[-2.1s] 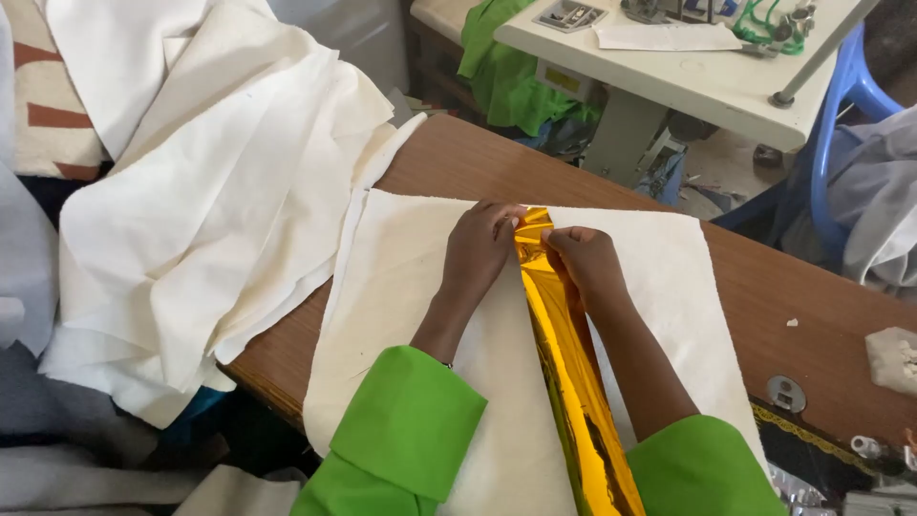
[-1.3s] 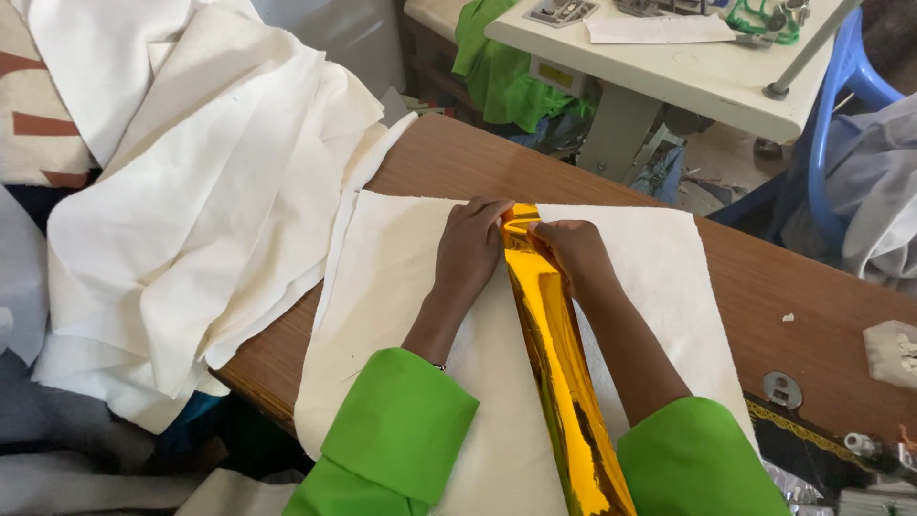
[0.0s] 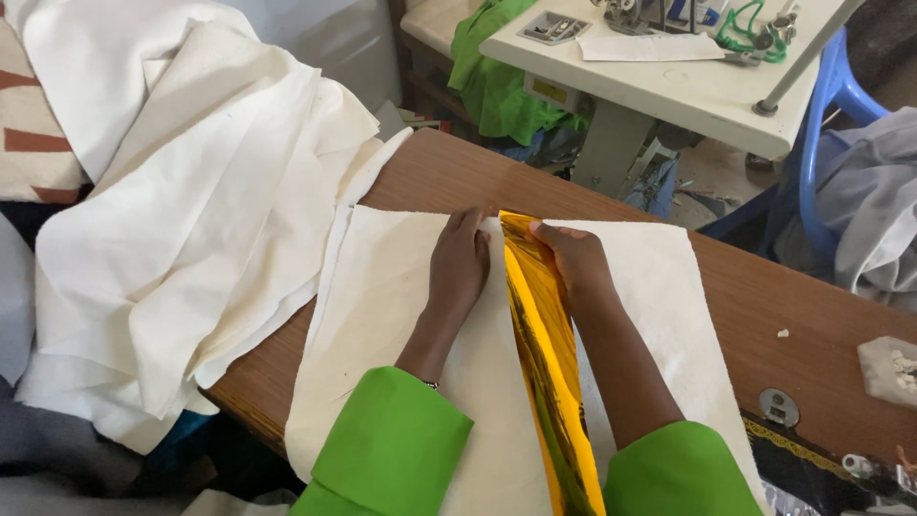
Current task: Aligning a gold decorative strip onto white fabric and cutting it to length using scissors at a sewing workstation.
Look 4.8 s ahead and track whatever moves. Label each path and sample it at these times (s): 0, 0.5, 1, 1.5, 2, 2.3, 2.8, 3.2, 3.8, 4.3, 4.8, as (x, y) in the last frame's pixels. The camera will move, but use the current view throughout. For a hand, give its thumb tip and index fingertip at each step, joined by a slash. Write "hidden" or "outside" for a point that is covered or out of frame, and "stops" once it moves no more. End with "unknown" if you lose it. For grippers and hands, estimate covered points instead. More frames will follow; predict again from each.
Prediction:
left hand: (483, 232)/(486, 211) (478, 227)/(490, 205) (485, 234)/(504, 222) (478, 227)/(490, 206) (488, 212)/(494, 211) (497, 217)/(501, 216) (506, 219)/(506, 218) (506, 217)/(515, 214) (501, 217)/(521, 222) stops
right hand: (528, 231)/(529, 234) (522, 240)/(523, 244) (523, 246)/(525, 248) (523, 243)/(520, 247) (524, 242)/(523, 247) (522, 243)/(522, 248) (524, 240)/(524, 249) (523, 240)/(525, 250) (525, 241)/(524, 252) (514, 238)/(527, 241) (544, 232)/(529, 235)

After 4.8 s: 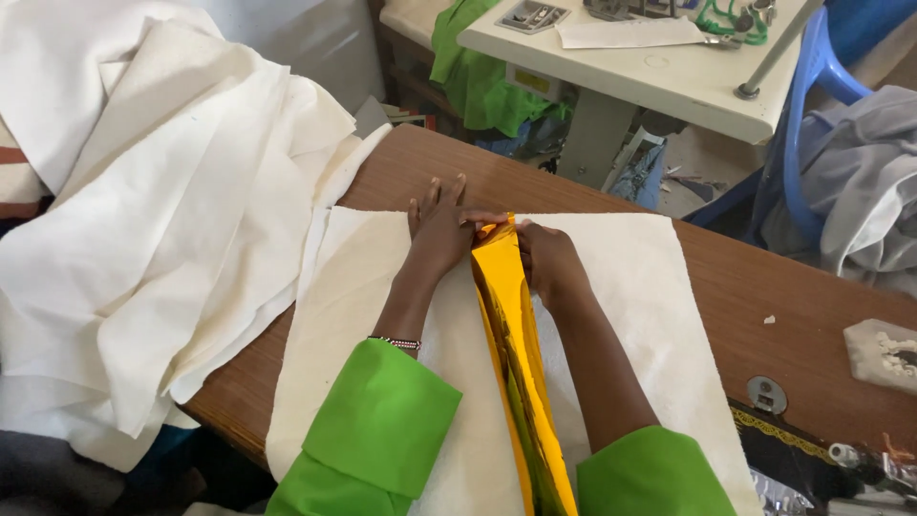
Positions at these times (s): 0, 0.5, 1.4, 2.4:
shiny gold foil strip: (520, 365) (519, 363) (528, 375) (516, 424)
left hand: (481, 218)/(503, 218) (483, 219)/(501, 216) (476, 218)/(494, 207) (495, 242)/(498, 235)
right hand: (523, 227)/(509, 231) (509, 235)/(511, 239) (520, 299)/(516, 298) outside

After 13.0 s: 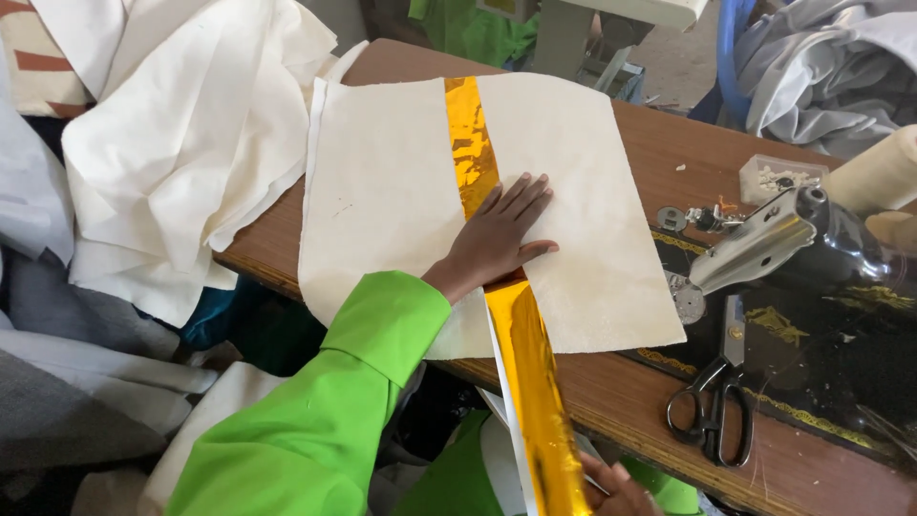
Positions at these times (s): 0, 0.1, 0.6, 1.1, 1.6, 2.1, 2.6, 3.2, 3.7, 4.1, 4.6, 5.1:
left hand: (555, 246)/(551, 190) (555, 245)/(551, 189) (533, 206)/(534, 174) (494, 227)/(472, 254) stops
right hand: (619, 458)/(568, 451) (632, 449)/(572, 450) (563, 446)/(537, 436) stops

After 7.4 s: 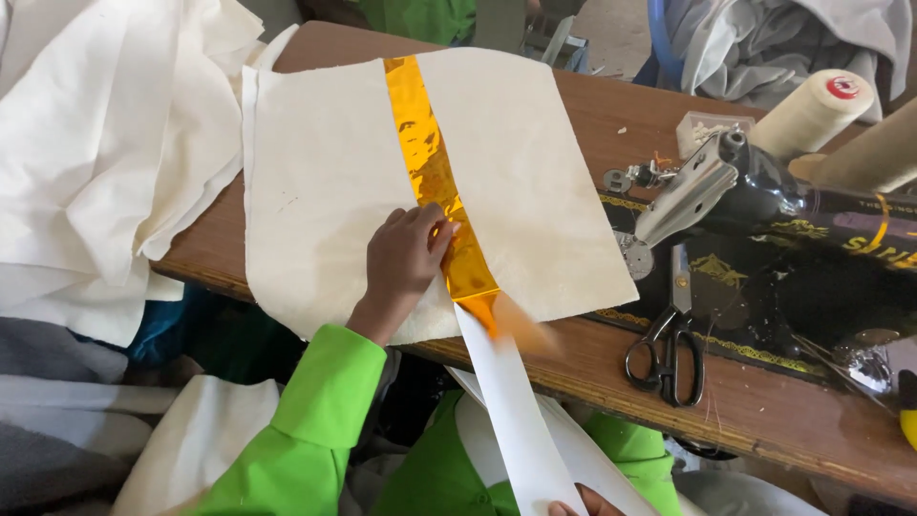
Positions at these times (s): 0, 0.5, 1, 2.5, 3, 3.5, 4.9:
shiny gold foil strip: (440, 204) (425, 186) stops
white backing paper strip: hidden hidden (493, 355) hidden hidden (497, 367) (517, 409)
left hand: (452, 226)/(439, 234) (451, 261)/(452, 220) (462, 286)/(466, 225) (476, 299)/(496, 245) (463, 295)/(500, 250) (473, 311)/(505, 260) (480, 271)/(487, 229)

